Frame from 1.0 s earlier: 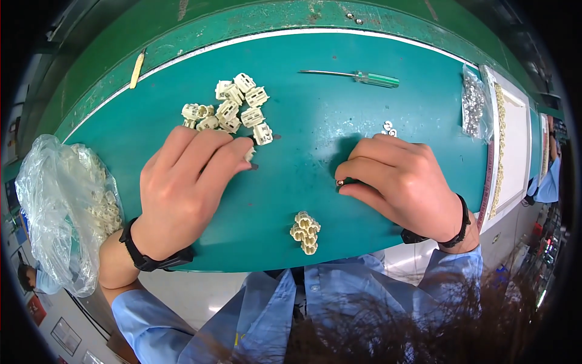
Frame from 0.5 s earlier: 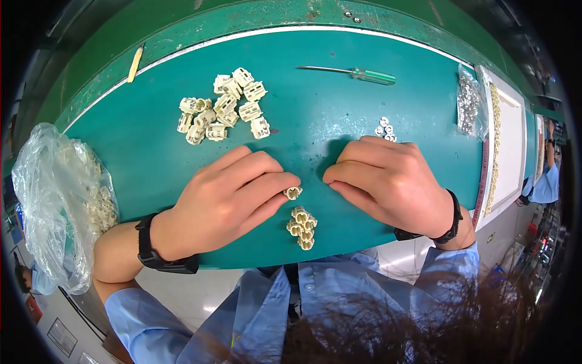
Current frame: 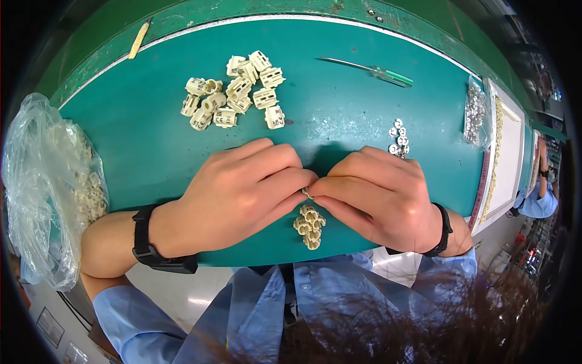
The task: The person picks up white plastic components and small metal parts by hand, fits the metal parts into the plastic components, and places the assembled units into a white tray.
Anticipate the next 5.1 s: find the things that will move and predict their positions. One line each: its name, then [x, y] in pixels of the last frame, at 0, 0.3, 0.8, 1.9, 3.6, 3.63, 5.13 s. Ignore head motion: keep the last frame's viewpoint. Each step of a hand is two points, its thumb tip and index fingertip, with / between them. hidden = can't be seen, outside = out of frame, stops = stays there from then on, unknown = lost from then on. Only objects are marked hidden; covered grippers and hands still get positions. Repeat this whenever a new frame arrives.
white plastic socket component: [306, 192] [307, 191] [306, 192] [313, 209] [306, 206] stops
white plastic socket component: [275, 117] [275, 117] [275, 117] [275, 117] [284, 162] stops
small round metal part: hidden hidden hidden [386, 153] [347, 164] [346, 166] [344, 175]
left hand: [292, 196]/[302, 182] [293, 196]/[305, 182] [291, 198]/[304, 182] [273, 204]/[310, 197] [272, 183]/[289, 170] [274, 183]/[290, 169] [277, 186]/[289, 183]
right hand: [324, 198]/[320, 188] [325, 198]/[320, 186] [331, 197]/[323, 184] [396, 153]/[397, 144] [358, 173]/[356, 155] [356, 174]/[354, 157] [353, 175]/[353, 163]

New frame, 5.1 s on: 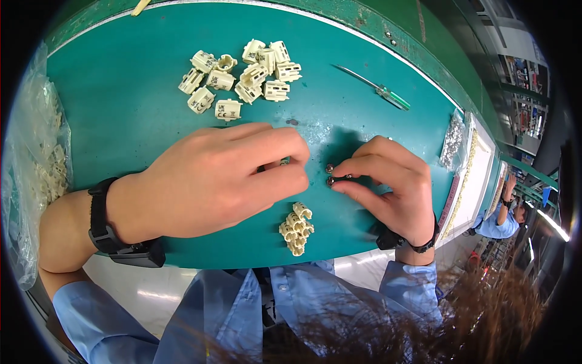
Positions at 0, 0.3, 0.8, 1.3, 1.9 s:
white plastic socket component: [284, 163] [284, 166] [284, 165] [285, 165] [290, 187]
small round metal part: [331, 182] [332, 188] [341, 190] [334, 193] [327, 194]
left hand: [265, 185]/[281, 184] [274, 193]/[280, 187] [265, 188]/[278, 190] [264, 190]/[280, 190] [271, 191]/[290, 178]
right hand: [339, 183]/[343, 172] [339, 189]/[337, 180] [347, 188]/[344, 181] [345, 200]/[345, 184] [334, 204]/[334, 191]

